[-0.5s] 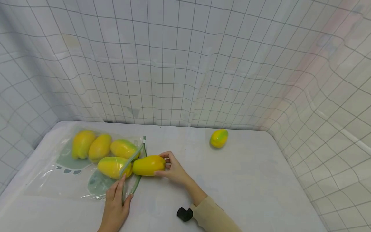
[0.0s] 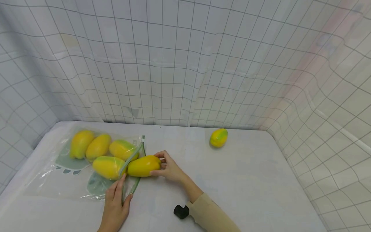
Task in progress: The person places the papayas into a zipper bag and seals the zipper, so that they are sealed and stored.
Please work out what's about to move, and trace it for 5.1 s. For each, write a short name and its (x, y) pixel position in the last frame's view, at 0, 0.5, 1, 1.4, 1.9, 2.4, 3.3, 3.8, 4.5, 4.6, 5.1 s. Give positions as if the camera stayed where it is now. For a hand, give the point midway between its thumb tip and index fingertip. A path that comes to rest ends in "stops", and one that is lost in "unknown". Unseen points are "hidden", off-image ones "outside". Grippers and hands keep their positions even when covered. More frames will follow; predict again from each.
yellow papaya: (144, 166) (142, 166) (138, 168) (135, 167) (131, 167) (128, 167) (122, 166) stops
right hand: (147, 164) (145, 164) (140, 166) (136, 166) (132, 166) (132, 166) (127, 165) (125, 166) (145, 151) (154, 145) (193, 133)

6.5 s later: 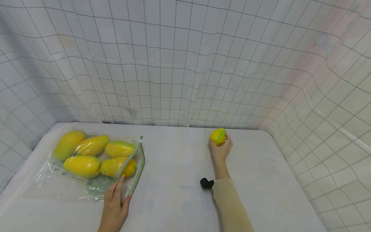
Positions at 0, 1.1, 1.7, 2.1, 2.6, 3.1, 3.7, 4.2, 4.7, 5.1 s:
yellow papaya with green patch: (219, 137) (216, 137) (217, 137) (211, 137) (190, 142) (164, 159) (149, 170) (144, 170) (137, 171) (132, 171)
right hand: (212, 136) (210, 138) (213, 138) (207, 138) (188, 143) (164, 159) (149, 168) (145, 167) (137, 168) (132, 169)

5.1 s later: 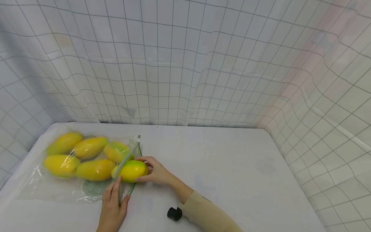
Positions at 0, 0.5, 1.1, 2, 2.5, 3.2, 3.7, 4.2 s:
yellow papaya with green patch: (130, 171) (127, 173) (125, 174) (117, 175) (115, 173) (112, 169) (111, 169) (114, 169)
right hand: (130, 169) (130, 169) (128, 170) (122, 170) (121, 169) (118, 168) (119, 168) (135, 143)

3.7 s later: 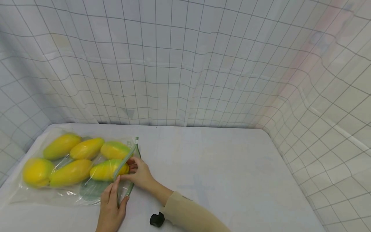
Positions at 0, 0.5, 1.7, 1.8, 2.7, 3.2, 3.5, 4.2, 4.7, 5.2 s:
left hand: (118, 187) (118, 187) (119, 187) (119, 187) (107, 139) (126, 133) (131, 135) (132, 137) (131, 138) (128, 134)
right hand: (117, 169) (134, 143) (129, 142) (129, 142) (130, 141) (130, 141) (131, 141) (133, 141) (133, 141) (131, 149)

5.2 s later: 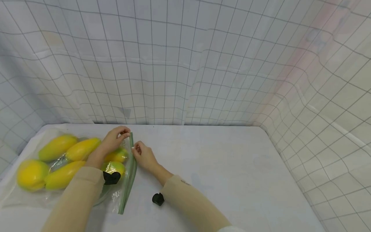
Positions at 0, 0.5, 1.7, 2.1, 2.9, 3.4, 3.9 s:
left hand: (124, 134) (122, 133) (119, 130) (119, 129) (119, 129) (119, 130) (89, 124)
right hand: (128, 149) (126, 163) (124, 200) (122, 210) (126, 157) (122, 159) (123, 160)

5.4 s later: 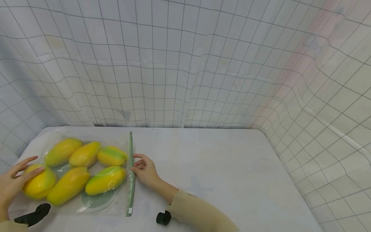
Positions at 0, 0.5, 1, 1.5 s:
clear zipper bag with green seal: (77, 175) (100, 174) (124, 175) (149, 176)
yellow papaya: (69, 186) (94, 186) (120, 186) (144, 188)
yellow papaya with green patch: (106, 180) (128, 179) (151, 179) (172, 180)
yellow papaya with pale green streak: (41, 182) (65, 184) (91, 187) (116, 188)
yellow papaya with green stripe: (112, 156) (130, 155) (150, 155) (169, 158)
yellow papaya: (85, 155) (104, 156) (124, 157) (145, 159)
yellow papaya with greenish end: (63, 152) (82, 154) (104, 156) (125, 158)
left hand: (31, 159) (57, 161) (81, 167) (104, 171)
right hand: (126, 162) (145, 160) (166, 158) (185, 159)

